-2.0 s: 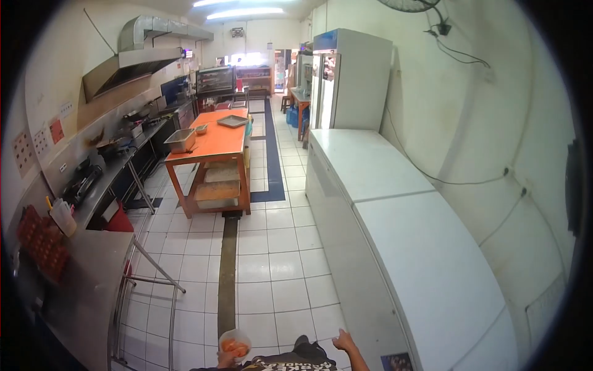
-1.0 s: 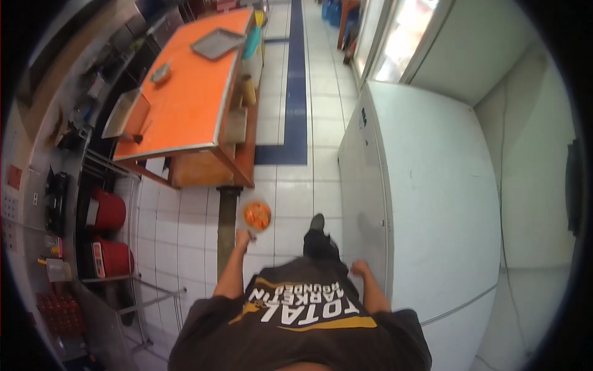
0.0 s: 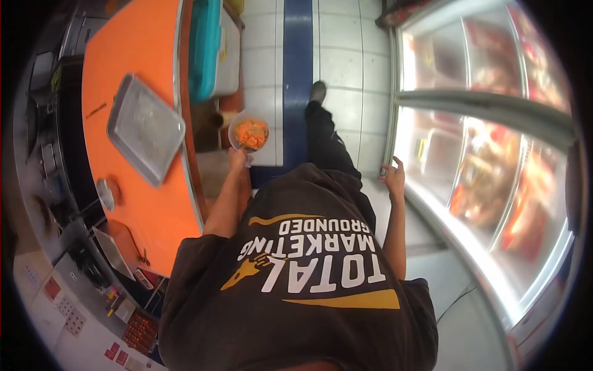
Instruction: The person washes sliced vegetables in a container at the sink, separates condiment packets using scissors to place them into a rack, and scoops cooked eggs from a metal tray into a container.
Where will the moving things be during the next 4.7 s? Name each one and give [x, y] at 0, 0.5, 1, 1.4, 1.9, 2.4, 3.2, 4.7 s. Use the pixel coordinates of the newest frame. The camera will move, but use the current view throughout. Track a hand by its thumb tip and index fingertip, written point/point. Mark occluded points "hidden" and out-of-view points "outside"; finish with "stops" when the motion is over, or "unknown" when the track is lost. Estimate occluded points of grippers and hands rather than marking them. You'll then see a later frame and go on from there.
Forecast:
clear plastic jug of sliced vegetables: [249, 132] outside hidden hidden hidden hidden hidden hidden
left hand: [244, 150]/[245, 149] outside unknown
right hand: [391, 162]/[389, 158] outside outside unknown

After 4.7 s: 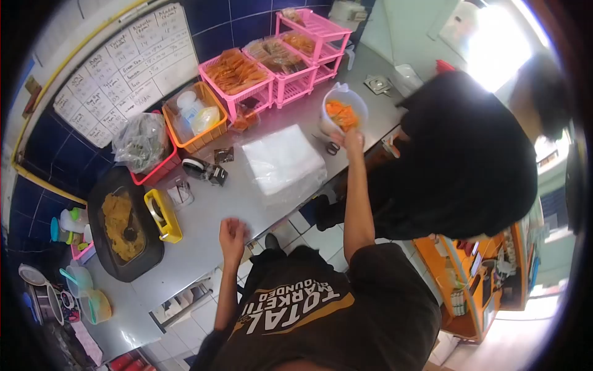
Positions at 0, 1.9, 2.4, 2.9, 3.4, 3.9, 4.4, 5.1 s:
clear plastic jug of sliced vegetables: [343, 113] [360, 97] stops
strip of orange sauce packets: [245, 117] hidden hidden [266, 166] [266, 167] [266, 166] [267, 166] [264, 157]

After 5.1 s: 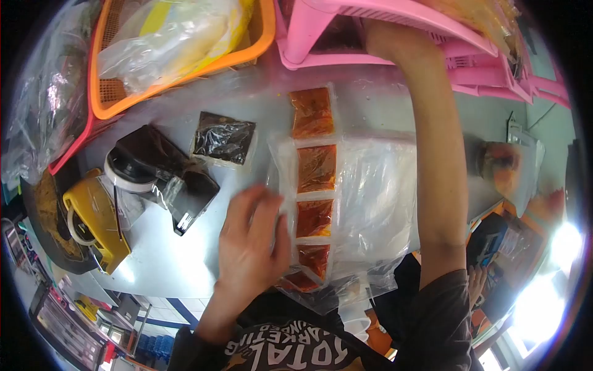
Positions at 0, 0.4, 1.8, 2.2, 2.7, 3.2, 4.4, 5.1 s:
dark sauce packet: [224, 138] [225, 127] [245, 126] [466, 120] [469, 92] hidden hidden hidden
brown sauce packet: hidden hidden [382, 64] [483, 106] [483, 88] hidden hidden hidden
bunch of dark sauce packets: [335, 35] [335, 35] [335, 35] [335, 35] [335, 35] [335, 35] [456, 140] [459, 74]
left hand: [273, 217]/[277, 194] [254, 138]/[229, 100] [268, 132]/[268, 114] [466, 117]/[460, 117] [471, 95]/[468, 95] [410, 84]/[413, 70] [457, 134]/[446, 127] [367, 36]/[356, 14]
right hand: [359, 13]/outside outside [388, 75]/[388, 58] [495, 110]/[484, 104] [493, 91]/[484, 83] [472, 110]/[470, 96] [466, 152]/[458, 152] [468, 74]/[467, 76]

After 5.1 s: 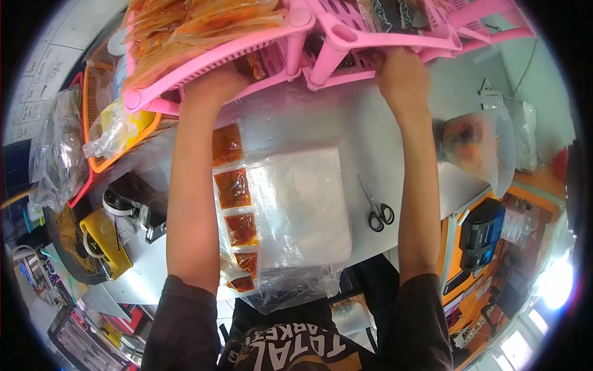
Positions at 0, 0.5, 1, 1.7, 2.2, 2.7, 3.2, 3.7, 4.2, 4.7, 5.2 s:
black-handled scissors: [375, 208] [375, 208] [375, 208] [375, 208] [375, 208] [375, 208] [375, 208] [375, 208] [384, 207] [391, 206] [375, 275]
strip of orange sauce packets: [240, 223] [240, 223] [240, 223] [240, 223] [240, 223] [240, 223] [240, 223] [240, 223] [240, 223] [265, 222] [292, 258]
bunch of dark sauce packets: [363, 59] [348, 60] [348, 60] [348, 60] [348, 60] hidden hidden hidden hidden hidden hidden
bunch of brown sauce packets: hidden hidden [320, 119] [346, 135] [361, 89] [371, 57] [371, 57] hidden hidden hidden hidden
left hand: [250, 69]/[242, 52] [233, 77]/[222, 67] [296, 115]/[309, 106] [335, 124]/[339, 119] [251, 87]/[248, 77] [254, 58]/[243, 39] [249, 33]/[240, 21] [215, 247]/[206, 231] [240, 300]/[244, 295] [351, 250]/[333, 248] [341, 286]/[337, 274]
right hand: [376, 54]/[381, 57] [376, 75]/[383, 65] [326, 113]/[318, 100] [351, 130]/[345, 124] [369, 44]/[376, 38] [419, 138]/[423, 124] [415, 194]/[419, 181] [283, 221]/[286, 206] [362, 206]/[372, 196] [381, 227]/[389, 219] [379, 281]/[381, 272]

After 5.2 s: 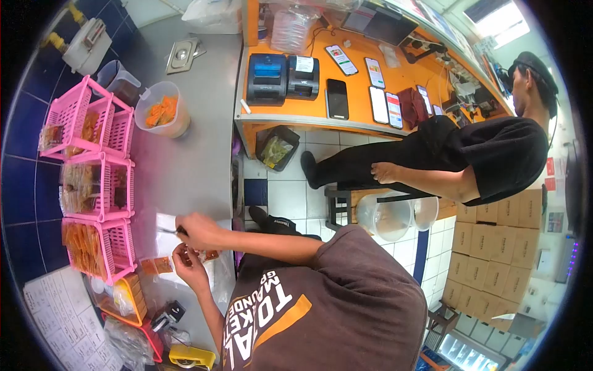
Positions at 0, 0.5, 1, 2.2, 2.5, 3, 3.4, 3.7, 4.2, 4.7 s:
black-handled scissors: [177, 231] [172, 262] [170, 287] [141, 305] [156, 329] [164, 337] [167, 338] [168, 339] [167, 337] [165, 335]
strip of orange sauce packets: [183, 260] [181, 259] [173, 264] [159, 290] [160, 299] [163, 315] [167, 316] stops
left hand: [189, 247]/[186, 245] [169, 273]/[169, 269] [172, 286]/[176, 289] [134, 300]/[140, 293] [169, 335]/[165, 342] [173, 349]/[166, 350] [176, 350]/[170, 352] [177, 352]/[172, 353] [175, 349]/[172, 352] [173, 346]/[171, 350]
right hand: [182, 229]/[184, 225] [170, 272]/[170, 264] [144, 241]/[144, 235] [146, 286]/[128, 275] [149, 305]/[129, 297] [159, 319]/[129, 318] [162, 319]/[133, 320] stops

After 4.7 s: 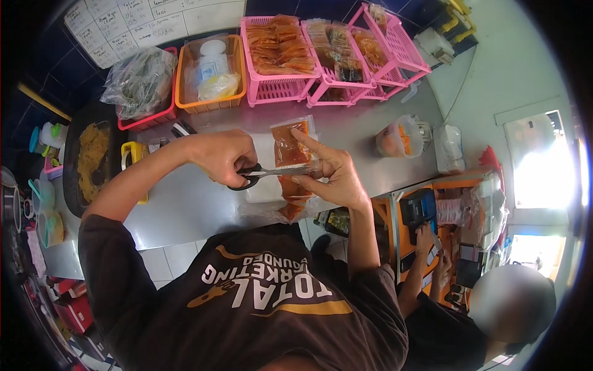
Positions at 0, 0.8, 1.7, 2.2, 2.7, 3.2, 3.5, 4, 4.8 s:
black-handled scissors: [264, 173] [263, 171] [265, 171] [262, 171] [264, 169] [254, 158] [244, 178] [231, 186] [241, 150]
strip of orange sauce packets: [295, 180] [288, 178] [285, 179] [285, 180] [279, 182] [274, 178] [267, 171] [266, 168] [262, 135]
single orange sauce packet: hidden hidden hidden hidden hidden [269, 126] [266, 95] hidden hidden
left hand: [241, 181]/[227, 174] [238, 184]/[228, 175] [241, 184]/[230, 178] [242, 183]/[233, 180] [250, 179]/[245, 178] [244, 174]/[238, 175] [244, 195]/[239, 195] [238, 200]/[226, 203] [219, 168]/[207, 156]
right hand: [300, 178]/[297, 130] [292, 176]/[285, 129] [284, 175]/[280, 127] [279, 176]/[274, 127] [273, 180]/[266, 132] [272, 145]/[270, 117] [267, 93]/[266, 87] [266, 165]/[274, 155] [301, 118]/[312, 117]

